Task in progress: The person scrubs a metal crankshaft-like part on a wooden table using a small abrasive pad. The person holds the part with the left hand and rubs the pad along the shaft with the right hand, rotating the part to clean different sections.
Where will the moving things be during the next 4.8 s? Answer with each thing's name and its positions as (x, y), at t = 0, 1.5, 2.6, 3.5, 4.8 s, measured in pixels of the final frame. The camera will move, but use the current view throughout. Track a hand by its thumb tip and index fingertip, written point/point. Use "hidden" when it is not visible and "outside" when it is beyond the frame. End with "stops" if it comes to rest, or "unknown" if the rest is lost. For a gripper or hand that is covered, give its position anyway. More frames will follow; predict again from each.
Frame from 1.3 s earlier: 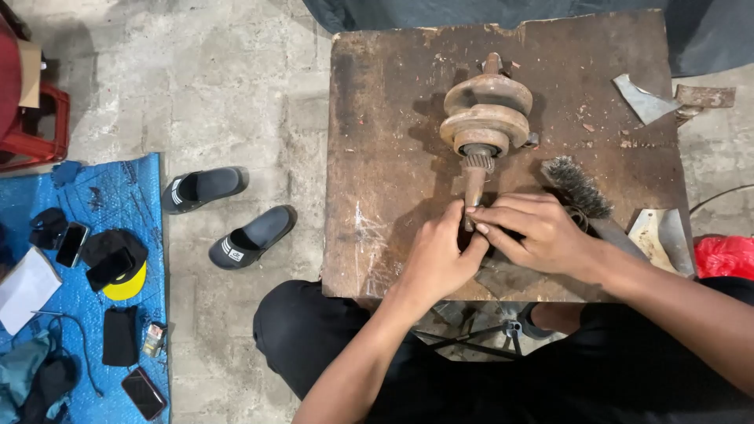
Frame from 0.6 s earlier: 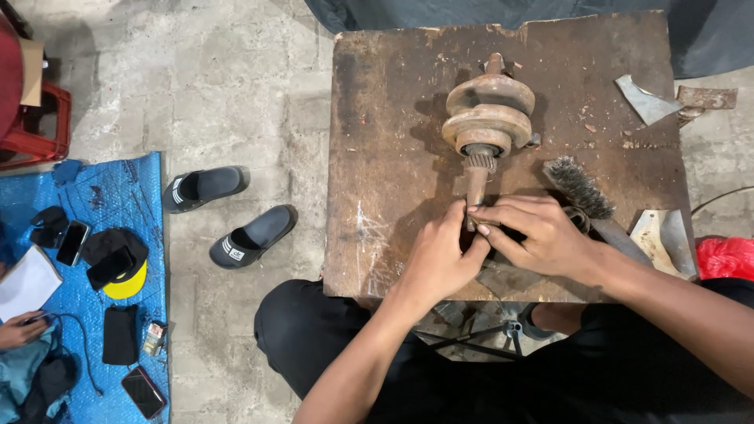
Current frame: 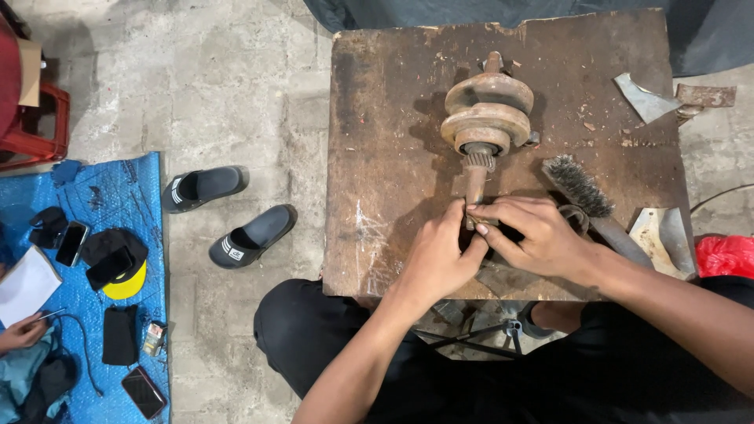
left hand: (488, 242)/(478, 219) (487, 244)/(477, 214) (486, 245)/(473, 212) (486, 249)/(475, 216) (481, 221)/(483, 199)

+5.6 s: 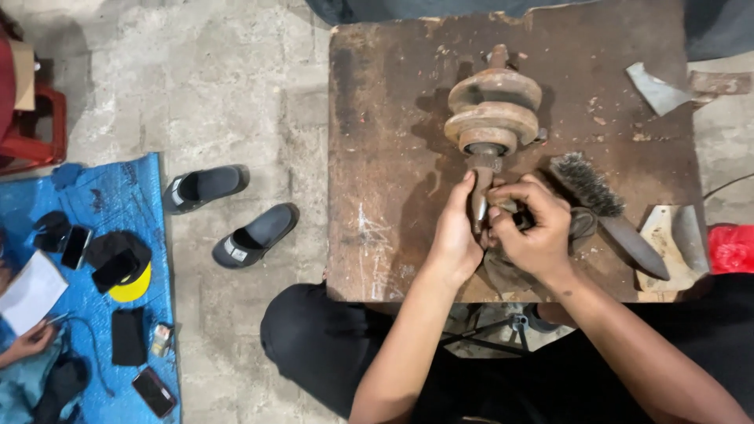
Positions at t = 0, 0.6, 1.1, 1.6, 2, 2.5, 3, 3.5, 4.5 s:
small brown abrasive pad: (501, 203) (502, 206) (505, 205) (508, 219) (465, 261) (470, 276) (500, 218) (506, 196) (496, 228)
left hand: (472, 174)/(495, 185) (470, 209)/(458, 177) (474, 211)/(471, 187) (454, 204)/(464, 190) (416, 205)/(465, 188) (415, 202)/(463, 192) (476, 214)/(476, 195) (494, 231)/(495, 228) (502, 247)/(475, 273)
right hand: (492, 202)/(491, 194) (491, 222)/(493, 197) (501, 218)/(496, 197) (499, 220)/(508, 211) (450, 287)/(458, 253) (453, 278)/(453, 265) (496, 243)/(503, 208) (499, 252)/(514, 183) (493, 251)/(480, 221)

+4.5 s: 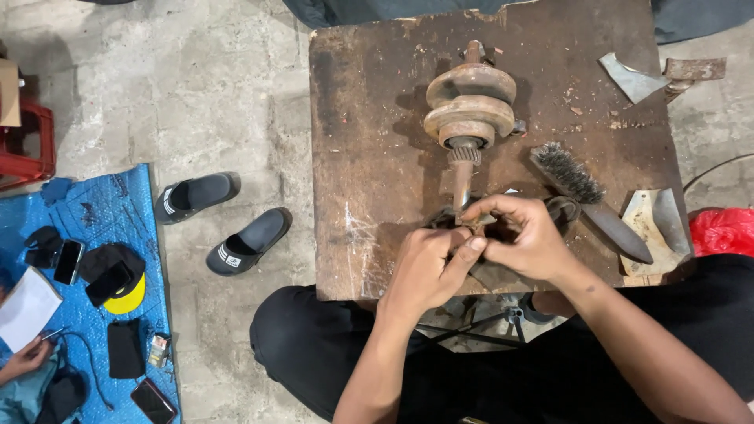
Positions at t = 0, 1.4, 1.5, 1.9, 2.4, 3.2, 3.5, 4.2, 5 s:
small brown abrasive pad: (478, 220) (478, 222) (480, 217) (489, 185) (485, 180) (482, 184) (480, 188) (475, 205) (475, 206)
left hand: (481, 237)/(457, 264) (483, 241)/(458, 264) (482, 237)/(459, 261) (475, 228)/(461, 246) (465, 217)/(451, 203) (466, 220)/(456, 182) (465, 223)/(454, 181) (456, 223)/(454, 177) (456, 223)/(454, 177)
right hand: (476, 243)/(463, 215) (475, 249)/(463, 215) (473, 236)/(466, 204) (484, 188)/(487, 162) (477, 185)/(481, 168) (473, 188)/(482, 169) (472, 192)/(484, 170) (462, 208)/(468, 193) (460, 211)/(467, 195)

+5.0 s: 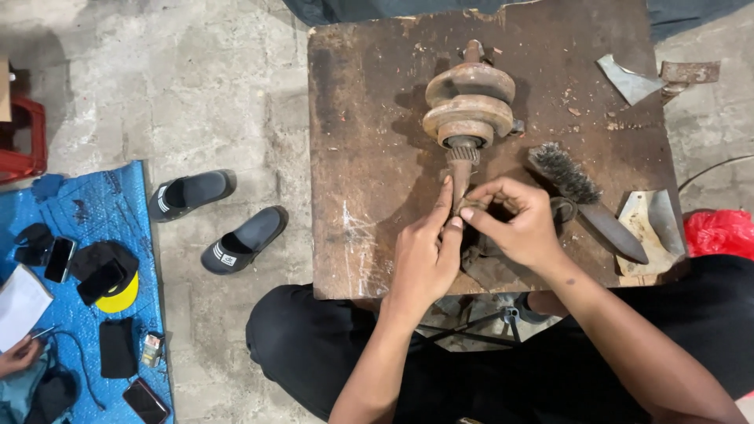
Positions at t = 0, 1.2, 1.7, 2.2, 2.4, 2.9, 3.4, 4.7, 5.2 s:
small brown abrasive pad: (474, 205) (480, 186) (481, 191) (477, 196) (476, 203) (477, 191) (474, 205) (479, 188) (472, 203)
right hand: (459, 210)/(466, 194) (478, 188)/(482, 182) (470, 192)/(475, 183) (467, 200)/(473, 190) (459, 205)/(465, 198) (462, 194)/(470, 185) (459, 207)/(467, 200) (467, 192)/(471, 182) (458, 208)/(463, 197)

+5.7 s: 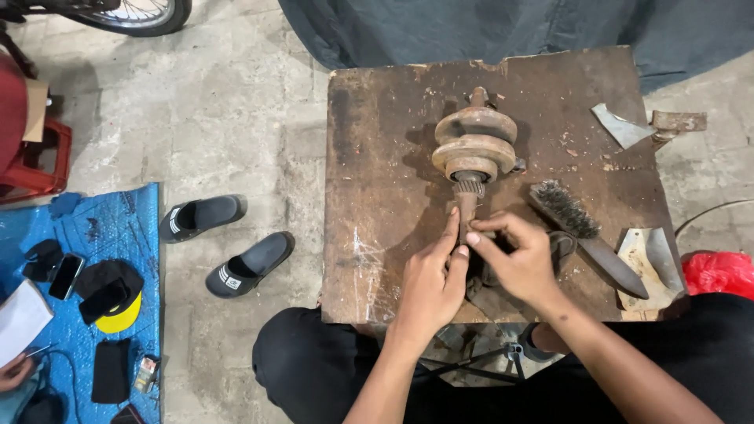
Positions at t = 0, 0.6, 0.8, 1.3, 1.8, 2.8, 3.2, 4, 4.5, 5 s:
right hand: (465, 235)/(470, 226) (471, 226)/(475, 215) (465, 241)/(469, 232) (463, 243)/(468, 234) (470, 246)/(469, 234) (468, 242)/(461, 237) (475, 233)/(473, 208) (479, 230)/(475, 215) (480, 225)/(479, 210) (476, 229)/(475, 215)

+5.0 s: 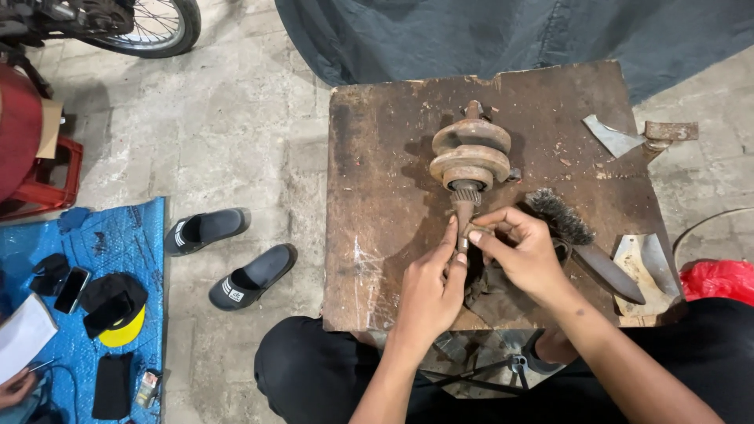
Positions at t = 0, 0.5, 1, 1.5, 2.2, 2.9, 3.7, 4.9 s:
small brown abrasive pad: (477, 230) (479, 232) (479, 233) (474, 233) (472, 246) (473, 235) stops
right hand: (474, 237)/(473, 223) (467, 237)/(470, 225) (473, 236)/(469, 230) (478, 238)/(475, 236) (473, 250)/(468, 249) (476, 240)/(475, 239) (477, 248)/(473, 248) (475, 242)/(469, 243)

